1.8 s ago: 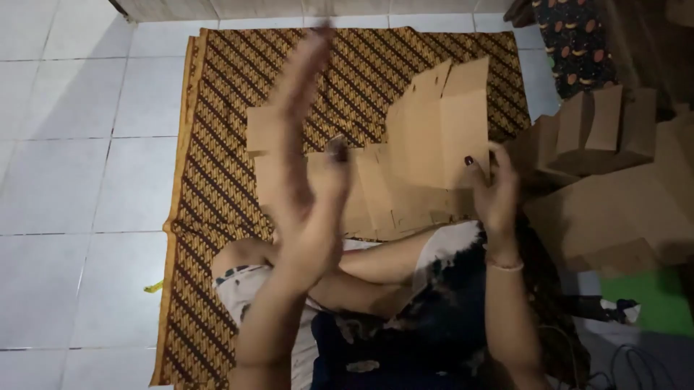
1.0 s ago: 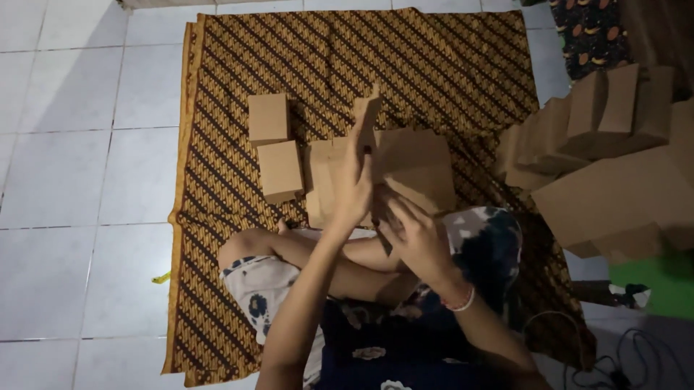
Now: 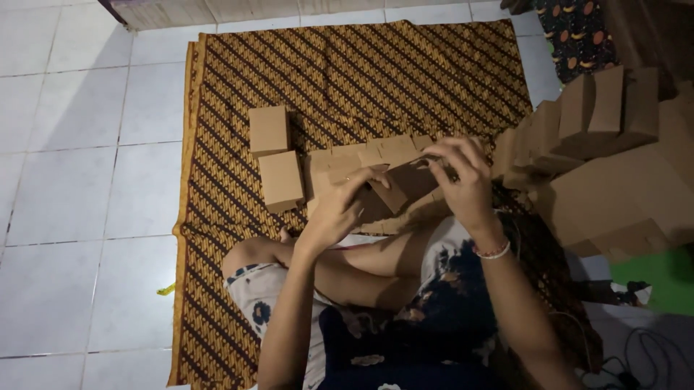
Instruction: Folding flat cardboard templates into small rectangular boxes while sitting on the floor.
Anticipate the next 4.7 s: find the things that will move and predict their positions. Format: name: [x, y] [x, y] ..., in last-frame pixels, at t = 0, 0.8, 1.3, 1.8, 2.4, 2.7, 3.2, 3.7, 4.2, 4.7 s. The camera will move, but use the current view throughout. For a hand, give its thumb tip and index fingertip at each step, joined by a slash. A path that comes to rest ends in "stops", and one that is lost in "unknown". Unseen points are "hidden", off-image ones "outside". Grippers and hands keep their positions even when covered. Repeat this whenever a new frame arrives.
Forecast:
brown cardboard box template: [399, 190] [403, 184] [394, 162] [384, 164] [382, 162] [384, 162] [389, 160] stops
left hand: [359, 200]/[389, 174] [390, 177]/[372, 190] [386, 176]/[378, 185] [387, 185]/[390, 173] [389, 192]/[389, 171] [392, 192]/[389, 168] [394, 189]/[392, 172] [394, 194]/[392, 173] [395, 193]/[389, 171] [400, 190]/[397, 171]
right hand: [429, 157]/[426, 147] [435, 155]/[436, 159] [440, 144]/[439, 151] [420, 158]/[426, 165] [410, 165]/[416, 168] [410, 166]/[415, 170] [413, 169]/[416, 175] [419, 169]/[420, 177] [418, 170]/[421, 178] [413, 173]/[415, 180]

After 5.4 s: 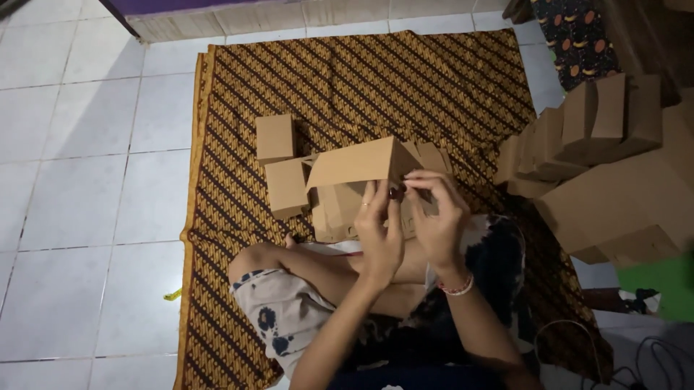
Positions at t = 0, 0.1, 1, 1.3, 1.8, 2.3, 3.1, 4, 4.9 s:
brown cardboard box template: [385, 169] [387, 169] [405, 184] [407, 178] [401, 196] [380, 197] [382, 196] [369, 206] [369, 205]
left hand: [395, 198]/[387, 172] [395, 198]/[387, 172] [332, 195]/[345, 187] [361, 203]/[356, 188] [409, 217]/[400, 216] [407, 220]/[395, 216] [410, 199]/[411, 193] [401, 198]/[407, 202] [400, 196]/[408, 199]
right hand: [407, 180]/[407, 180] [405, 182]/[404, 183] [465, 168]/[468, 173] [479, 167]/[484, 168] [466, 174]/[462, 151] [390, 196]/[391, 189] [416, 171]/[429, 177] [411, 190]/[423, 191] [412, 188]/[423, 189]

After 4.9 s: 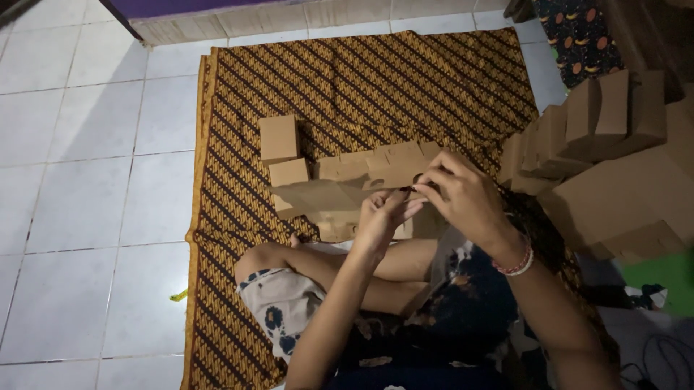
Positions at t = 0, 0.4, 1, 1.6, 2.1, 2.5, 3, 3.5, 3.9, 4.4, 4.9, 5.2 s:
brown cardboard box template: [374, 200] [377, 196] [377, 196] [377, 196] [376, 195] [373, 195] [391, 215] [395, 208] [394, 205] [381, 194] stops
left hand: [406, 191]/[413, 195] [408, 196]/[413, 202] [412, 195]/[411, 199] [404, 190]/[403, 196] [410, 191]/[409, 201] [413, 200]/[420, 204] [415, 192]/[406, 200] [352, 173]/[386, 183] [366, 189]/[370, 191] [387, 185]/[382, 181] [385, 206]/[381, 190] [392, 206]/[392, 190]
right hand: [418, 184]/[428, 185] [421, 186]/[426, 184] [421, 185]/[429, 183] [424, 188]/[433, 189] [410, 199]/[405, 183] [410, 195]/[393, 188] [426, 186]/[414, 182] [424, 188]/[414, 183] [424, 185]/[416, 180] [414, 175]/[415, 174] stops

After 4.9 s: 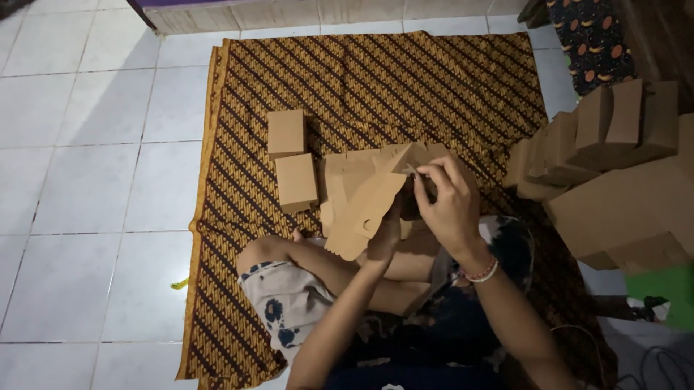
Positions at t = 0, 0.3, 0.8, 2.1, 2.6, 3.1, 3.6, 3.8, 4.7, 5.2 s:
left hand: [389, 206]/[386, 189] [397, 206]/[397, 190] [405, 199]/[386, 191] [405, 197]/[404, 188] [401, 191]/[392, 181] [401, 217]/[397, 203] [413, 204]/[400, 203] [392, 195]/[403, 198] [380, 198]/[377, 190] [395, 196]/[395, 182]
right hand: [417, 175]/[419, 177] [420, 178]/[422, 179] [417, 180]/[421, 182] [414, 188]/[414, 189] [420, 192]/[411, 178] [383, 216]/[382, 213] [424, 177]/[420, 175] [426, 177]/[420, 177] [420, 177]/[418, 178] [422, 180]/[424, 182]

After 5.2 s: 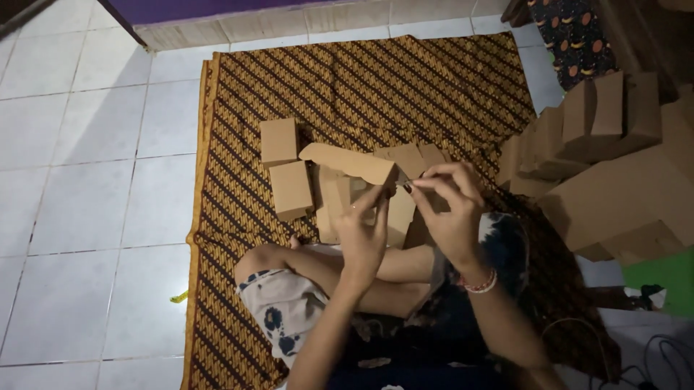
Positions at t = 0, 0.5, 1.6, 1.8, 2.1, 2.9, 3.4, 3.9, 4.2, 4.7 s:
brown cardboard box template: [385, 190] [384, 191] [380, 194] [378, 195] [378, 196] [395, 199] [406, 194] [408, 175] [378, 177] [371, 185]
left hand: [385, 199]/[385, 184] [389, 204]/[389, 184] [390, 203]/[384, 179] [398, 207]/[389, 180] [404, 208]/[390, 180] [373, 198]/[385, 185] [335, 193]/[345, 184] [377, 203]/[377, 201] [403, 226]/[397, 232] [401, 224]/[403, 226]
right hand: [411, 182]/[413, 183] [409, 184]/[414, 184] [407, 185]/[406, 185] [408, 186]/[407, 185] [406, 190]/[403, 187] [429, 175]/[429, 175] [463, 162]/[459, 163] [484, 161]/[484, 153] [451, 183]/[439, 166] [383, 217]/[394, 200]

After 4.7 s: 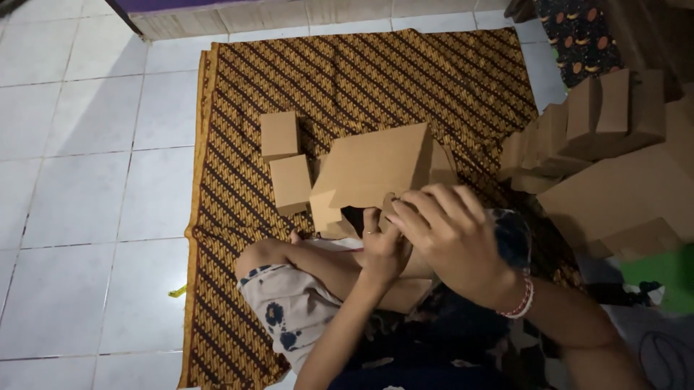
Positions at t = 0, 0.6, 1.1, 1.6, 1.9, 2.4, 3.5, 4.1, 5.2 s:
brown cardboard box template: [377, 179] [381, 188] [376, 204] [378, 209] [374, 208] [375, 208] [375, 205] [372, 203] [384, 192]
left hand: [407, 220]/[409, 221] [409, 216]/[406, 202] [408, 204]/[412, 199] [402, 195]/[409, 190] [396, 199]/[396, 187] [397, 197]/[403, 193] [398, 193]/[405, 194] [391, 195]/[399, 193] [366, 190]/[385, 188]
right hand: [390, 212]/[401, 194] [402, 192]/[403, 189] [399, 167]/[411, 174] [403, 177]/[409, 177] [403, 178]/[409, 178] [408, 175]/[415, 175] [410, 182]/[411, 180] [413, 189]/[415, 180] [426, 171]/[427, 172]

